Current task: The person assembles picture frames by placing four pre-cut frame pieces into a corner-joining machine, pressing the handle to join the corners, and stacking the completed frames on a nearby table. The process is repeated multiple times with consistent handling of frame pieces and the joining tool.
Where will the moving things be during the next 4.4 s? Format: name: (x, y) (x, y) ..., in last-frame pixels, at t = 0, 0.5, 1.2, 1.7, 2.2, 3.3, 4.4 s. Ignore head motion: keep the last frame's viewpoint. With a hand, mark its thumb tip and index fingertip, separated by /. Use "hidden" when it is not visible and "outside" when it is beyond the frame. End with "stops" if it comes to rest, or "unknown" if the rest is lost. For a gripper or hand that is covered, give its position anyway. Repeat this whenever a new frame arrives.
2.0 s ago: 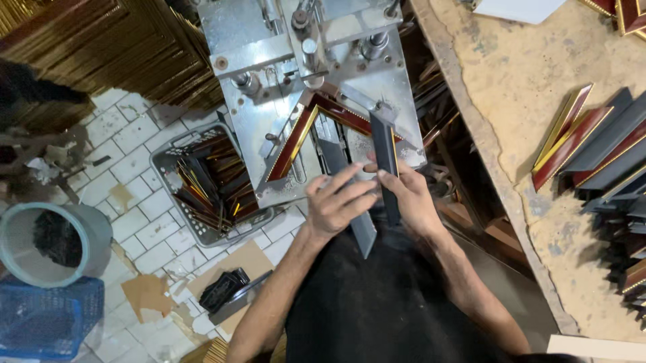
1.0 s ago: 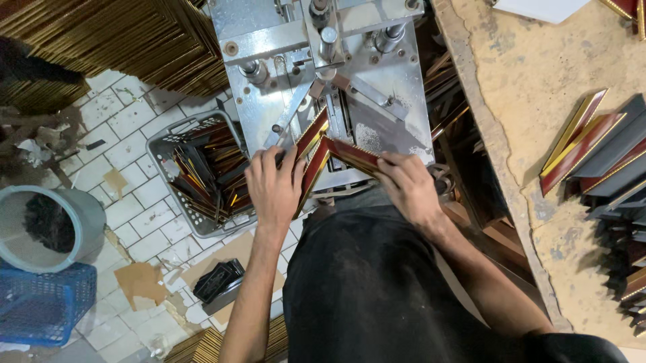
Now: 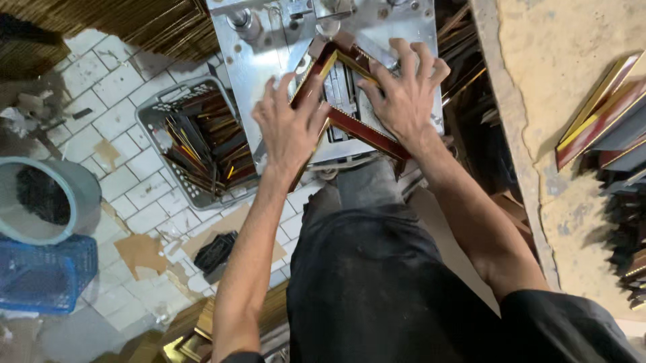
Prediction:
red and gold frame strip: (308, 156) (321, 173) (317, 166) (394, 141) (367, 64) outside hidden
red and gold frame strip: (365, 134) (300, 88) (307, 82) (345, 196) (374, 152) outside hidden
red and gold frame strip: (311, 83) (376, 71) (362, 67) (296, 164) (329, 162) (490, 120) hidden
red and gold frame strip: (363, 65) (391, 162) (364, 171) (342, 107) (309, 69) (488, 17) hidden
left hand: (330, 116)/(325, 91) (297, 124)/(284, 116) (305, 122)/(272, 106) (288, 128)/(279, 114) (316, 93)/(303, 79) (297, 128)/(275, 114) (379, 142)/(397, 139)
right hand: (363, 84)/(373, 70) (387, 99)/(388, 77) (378, 99)/(365, 72) (376, 140)/(404, 122) (372, 86)/(378, 69) (577, 107)/(592, 100) (576, 123)/(587, 92)

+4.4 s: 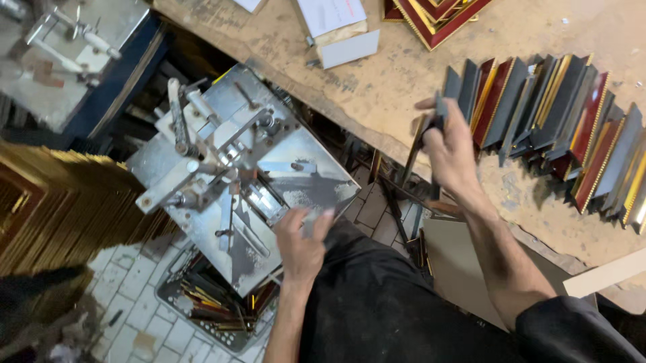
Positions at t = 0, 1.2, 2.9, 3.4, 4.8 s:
red and gold frame strip: (415, 149) (222, 219) (200, 242) (212, 252) (212, 252)
red and gold frame strip: (438, 141) (257, 210) (234, 221) stops
red and gold frame strip: hidden hidden hidden (314, 249) (244, 205)
red and gold frame strip: hidden hidden hidden (332, 226) (279, 178)
left hand: (319, 221)/(326, 214) (255, 233)/(243, 228) (259, 224)/(248, 219) (322, 246)/(320, 240) (256, 218)/(244, 212)
right hand: (427, 136)/(418, 115) (329, 201)/(320, 187) (371, 134)/(369, 116) (331, 213)/(319, 208) (283, 186)/(281, 175)

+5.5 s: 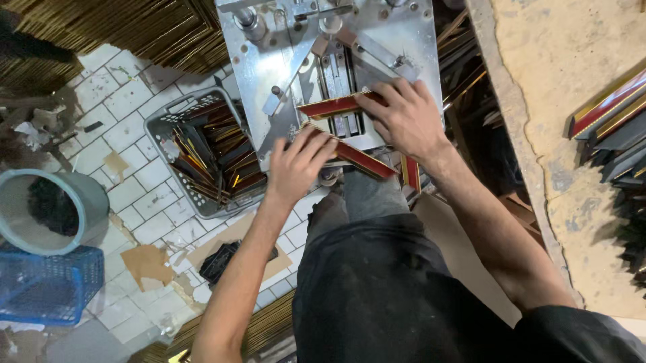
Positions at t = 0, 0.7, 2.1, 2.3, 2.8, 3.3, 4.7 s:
red and gold frame strip: (308, 119) (325, 131) (359, 42) (361, 32) (351, 35) (431, 89) hidden
red and gold frame strip: (353, 154) (307, 34) (364, 114) (358, 87) (353, 115) (476, 168) hidden
red and gold frame strip: (338, 105) (368, 69) (330, 163) (332, 167) (334, 162) (344, 183) hidden
red and gold frame strip: (410, 169) (376, 153) (312, 77) (311, 84) (314, 77) (321, 123) hidden
left hand: (327, 154)/(328, 141) (314, 95)/(304, 84) (317, 96)/(306, 83) (319, 99)/(307, 87) (317, 88)/(306, 75) (308, 107)/(295, 105) (299, 93)/(290, 78)
right hand: (381, 121)/(365, 98) (368, 82)/(372, 66) (362, 82)/(370, 66) (368, 87)/(377, 71) (367, 78)/(377, 63) (396, 169)/(397, 161) (626, 83)/outside

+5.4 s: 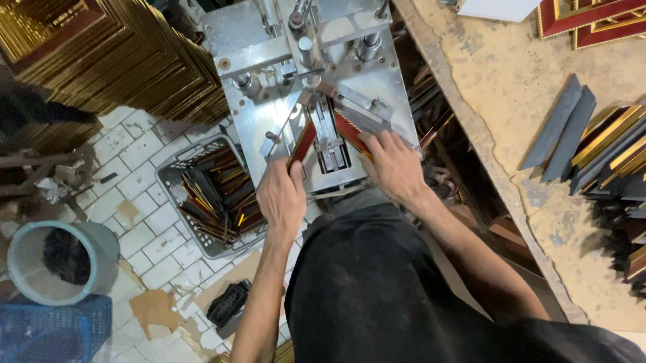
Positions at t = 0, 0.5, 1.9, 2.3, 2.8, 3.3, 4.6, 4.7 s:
red and gold frame strip: (300, 146) (297, 119) (305, 134) (295, 141) (295, 141) (295, 141) (316, 194) (317, 194)
red and gold frame strip: (353, 134) (345, 109) (355, 132) (359, 125) (342, 119) (355, 163) (299, 126) (301, 125)
red and gold frame strip: (551, 121) (551, 121) (562, 115) (360, 221) (277, 136) (300, 120) (349, 111) (347, 110)
red and gold frame strip: (569, 134) (569, 134) (579, 110) (371, 185) (366, 155) (362, 127) (366, 184) (362, 185)
left hand: (299, 165)/(288, 162) (303, 138)/(294, 123) (294, 160)/(286, 149) (354, 191)/(360, 189) (270, 170)/(262, 154) (302, 145)/(291, 131) (298, 154)/(287, 147) (302, 145)/(294, 134)
right hand: (362, 154)/(368, 132) (357, 128)/(357, 112) (545, 144)/(577, 116) (373, 194)/(360, 177) (358, 148)/(348, 118) (378, 155)/(378, 133) (368, 134)/(371, 120) (357, 127)/(359, 113)

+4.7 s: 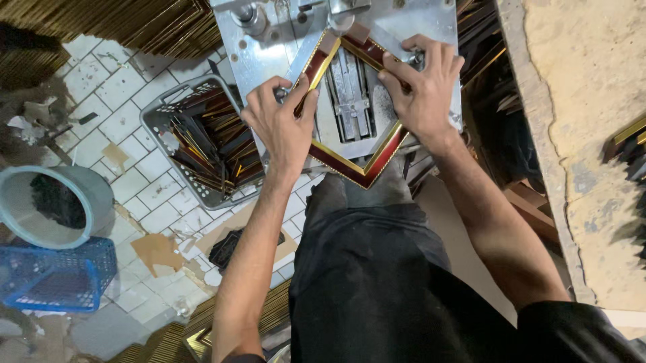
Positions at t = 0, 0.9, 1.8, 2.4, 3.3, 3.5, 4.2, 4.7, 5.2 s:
red and gold frame strip: (335, 163) hidden (378, 59) (454, 66) hidden hidden hidden hidden hidden
red and gold frame strip: (315, 73) hidden (386, 155) (482, 127) hidden hidden hidden hidden hidden
red and gold frame strip: (376, 57) hidden (337, 165) (409, 172) hidden hidden hidden hidden hidden
red and gold frame strip: (386, 153) hidden (314, 72) (370, 114) hidden hidden hidden hidden hidden
red and gold frame strip: hidden hidden hidden hidden hidden hidden (390, 186) (323, 97) (317, 93)
red and gold frame strip: hidden hidden hidden hidden outside outside (421, 109) (391, 89) (390, 83)
left hand: (315, 98)/(305, 83) (322, 189)/(325, 185) (329, 83)/(313, 85) (357, 131)/(334, 113) (319, 113)/(304, 101) (322, 112)/(310, 99) (373, 154)/(385, 157) (314, 121)/(307, 102) (311, 124)/(301, 119)
right hand: (383, 78)/(388, 60) (364, 108)/(360, 84) (378, 77)/(386, 56) (461, 149)/(487, 129) outside outside (418, 117)/(402, 105) (403, 123)/(405, 100) (403, 121)/(403, 100)

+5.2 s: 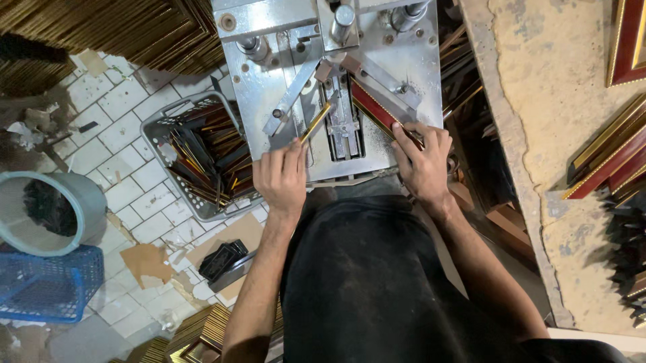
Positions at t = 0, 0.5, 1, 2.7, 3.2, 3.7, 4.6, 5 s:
red and gold frame strip: (313, 125) (312, 87) (332, 116) (189, 233) (189, 233) (189, 233) (189, 233) hidden
red and gold frame strip: (382, 114) (372, 86) (369, 101) (332, 87) (332, 87) (350, 119) (370, 140) (379, 162)
red and gold frame strip: hidden hidden hidden (335, 140) (279, 142) (288, 121) (307, 91) (322, 104)
red and gold frame strip: hidden hidden hidden hidden hidden (352, 121) (365, 83) (384, 103)
left hand: (307, 148)/(298, 142) (312, 116)/(303, 101) (309, 131)/(300, 114) (343, 149)/(330, 114) (284, 158)/(282, 139) (292, 137)/(287, 111) (312, 104)/(304, 90) (351, 148)/(353, 128)
right hand: (395, 147)/(395, 129) (370, 103)/(369, 82) (367, 124)/(373, 106) unknown

